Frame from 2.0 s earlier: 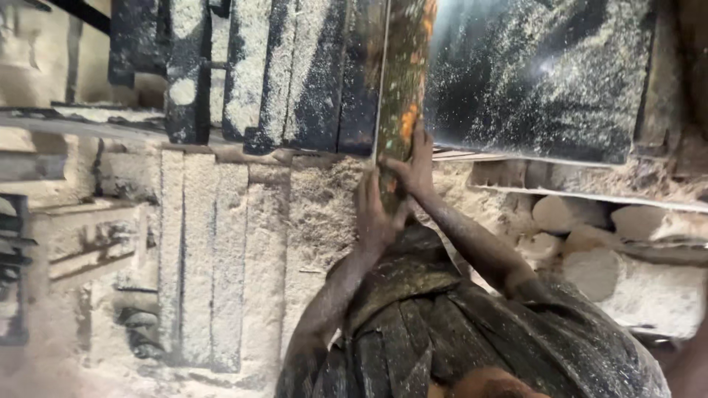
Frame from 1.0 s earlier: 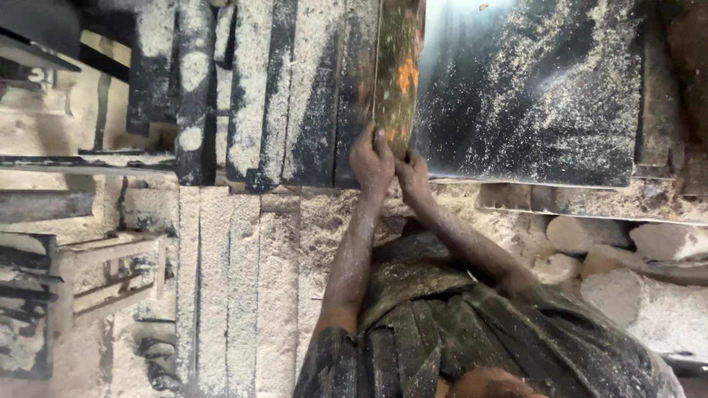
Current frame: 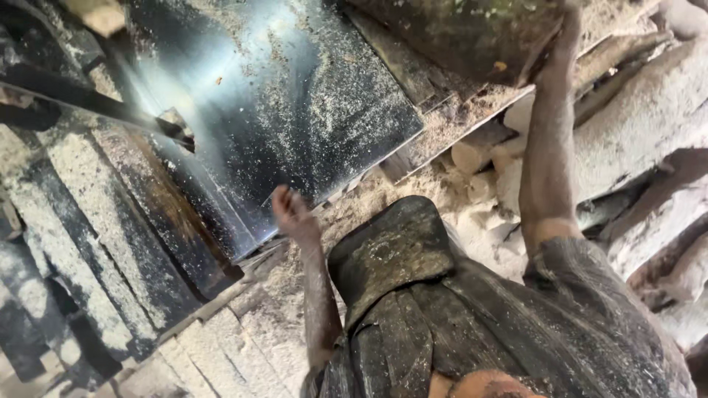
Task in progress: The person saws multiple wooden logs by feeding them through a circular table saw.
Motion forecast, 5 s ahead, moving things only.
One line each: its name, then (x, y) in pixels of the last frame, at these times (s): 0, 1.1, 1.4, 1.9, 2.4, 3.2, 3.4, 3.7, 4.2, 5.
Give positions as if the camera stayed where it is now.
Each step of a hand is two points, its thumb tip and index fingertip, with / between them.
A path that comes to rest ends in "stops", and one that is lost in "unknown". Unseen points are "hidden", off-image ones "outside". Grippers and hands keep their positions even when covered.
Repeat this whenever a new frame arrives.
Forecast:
thick mossy log: (470, 33) (250, 257) (270, 281) (245, 283) (216, 254) (154, 229) (146, 220) (149, 220) (138, 207) (130, 181)
left hand: (290, 193)/(284, 185) (279, 313)/(301, 281) (322, 348)/(323, 326) (338, 371)/(310, 338) (317, 340)/(285, 315) (234, 293)/(221, 279) (225, 275)/(225, 272) (215, 263)/(220, 259) (204, 260)/(191, 255) (184, 233)/(156, 237)
right hand: (565, 7)/(548, 19) (323, 319)/(315, 248) (368, 353)/(352, 282) (357, 346)/(340, 280) (331, 324)/(315, 257) (251, 277)/(239, 216) (231, 270)/(222, 211) (219, 260)/(211, 204) (210, 245)/(203, 190) (166, 194)/(169, 146)

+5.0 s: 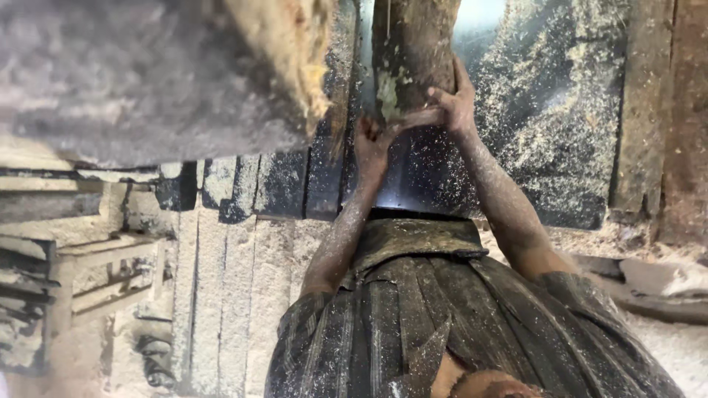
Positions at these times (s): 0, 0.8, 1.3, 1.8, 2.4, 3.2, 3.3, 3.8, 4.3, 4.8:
thick mossy log: (413, 53) outside (433, 47) (427, 179) (409, 236) (395, 194) (392, 186) (387, 141) (384, 107) (380, 158)
left hand: (398, 128)/(369, 109) (374, 158)/(349, 145) (376, 126)/(356, 105) (380, 238)/(401, 227) (368, 348)/(371, 329) (362, 292)/(357, 253) (361, 282)/(357, 244) (366, 222)/(353, 195) (366, 186)/(352, 165) (357, 162)/(354, 151)
right hand: (428, 89)/(454, 54) outside (480, 88)/(480, 90) (434, 266)/(454, 229) (411, 354)/(440, 297) (415, 299)/(433, 238) (414, 291)/(432, 228) (404, 227)/(423, 170) (399, 184)/(415, 142) (416, 148)/(418, 140)

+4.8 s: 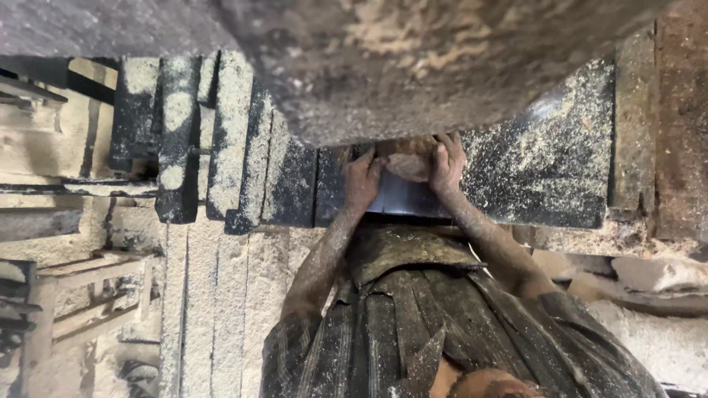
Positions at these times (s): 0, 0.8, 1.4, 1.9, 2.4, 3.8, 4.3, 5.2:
thick mossy log: (407, 153) (400, 70) (486, 67) (504, 156) (442, 222) (370, 92) (373, 90) (372, 81)
thick dark guide plank: (330, 188) (326, 140) (331, 150) (325, 118) stops
left hand: (382, 158)/(377, 147) (320, 232)/(320, 227) (372, 259)/(343, 240) (401, 166)/(379, 140) (379, 309)/(390, 295) (349, 168)/(339, 139) (350, 141)/(339, 124) (342, 92)/(335, 81)
right hand: (441, 142)/(440, 135) (434, 60)/(444, 42) (334, 217)/(343, 167) (496, 101)/(557, 41) (411, 280)/(460, 229) (401, 200)/(406, 152) (400, 166)/(402, 139) (424, 114)/(447, 94)

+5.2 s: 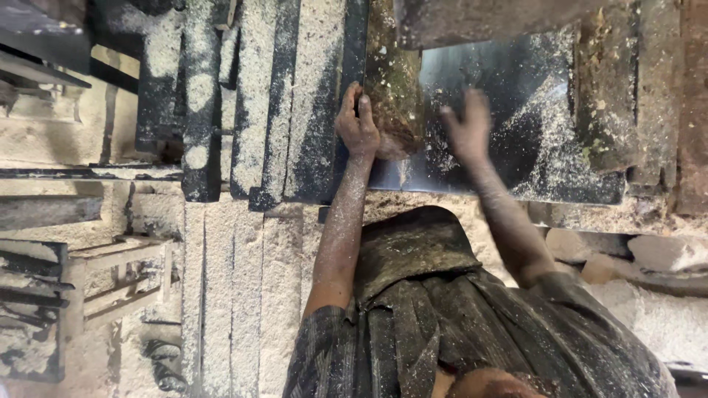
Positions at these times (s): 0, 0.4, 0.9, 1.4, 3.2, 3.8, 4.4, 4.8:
thick mossy log: (394, 83) (376, 51) hidden hidden hidden hidden hidden hidden
split log half with bark: (606, 88) (568, 63) (511, 155) (443, 193) hidden hidden hidden hidden
crooked log with branch stub: hidden hidden hidden hidden hidden outside (555, 184) (488, 212)
left hand: (362, 96)/(353, 82) (340, 28)/(331, 18) (452, 203)/(424, 161) (428, 262)/(404, 222) (555, 173)/(524, 137) (702, 55)/(660, 32) (499, 247)/(495, 226) (470, 282)/(460, 252)
right hand: (447, 111)/(471, 88) (553, 129)/(615, 104) (462, 171)/(518, 152) (414, 244)/(447, 209) unknown

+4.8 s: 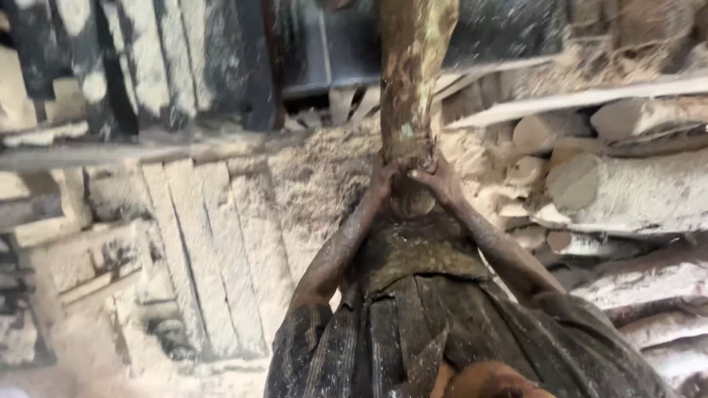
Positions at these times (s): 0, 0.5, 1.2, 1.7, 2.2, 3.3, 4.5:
crooked log with branch stub: (412, 94) (418, 142) (378, 89) (355, 35) outside (356, 70) outside
left hand: (405, 167)/(396, 146) (417, 242)/(387, 203) (385, 202)/(371, 170) (371, 154)/(354, 124) (351, 10)/(341, 18) (383, 206)/(367, 170) (344, 58)/(331, 49)
right hand: (425, 181)/(417, 164) (455, 198)/(417, 186) (416, 155)/(388, 150) (360, 110)/(378, 87) outside (362, 184)/(393, 118) (325, 34)/outside

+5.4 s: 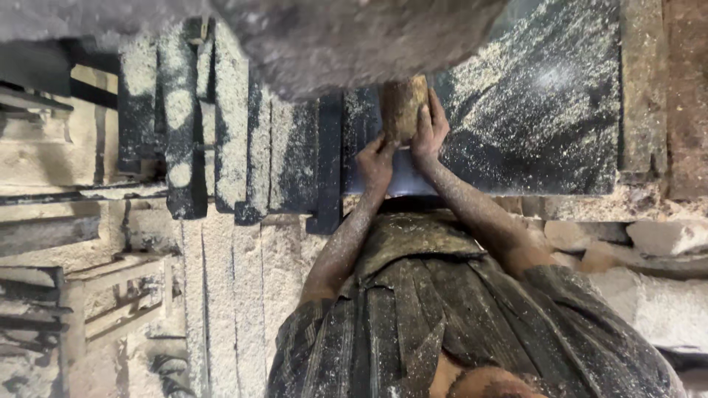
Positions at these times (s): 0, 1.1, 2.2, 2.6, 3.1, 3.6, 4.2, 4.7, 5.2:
crooked log with branch stub: (404, 105) outside (410, 217) (414, 172) (405, 117) (398, 84) hidden hidden (512, 120)
thick dark guide plank: (329, 155) (329, 155) (329, 155) (329, 155) (329, 155) (329, 155) (335, 157) (438, 212) (390, 151)
thin dark wooden strip: hidden hidden hidden hidden hidden hidden hidden (368, 236) (335, 149)
left hand: (395, 143)/(387, 130) (387, 179)/(365, 158) (427, 344)/(410, 282) (423, 276)/(405, 243) (415, 215)/(403, 188) (395, 140)/(391, 132) (296, 190)/(257, 176) (362, 331)/(359, 300) (316, 212)/(309, 206)
right hand: (425, 109)/(432, 90) (527, 8)/(533, 11) (421, 330)/(447, 274) (417, 277)/(443, 223) (407, 211)/(434, 163) (419, 110)/(423, 95) (334, 179)/(353, 156) (457, 292)/(472, 252) (403, 234)/(403, 190)

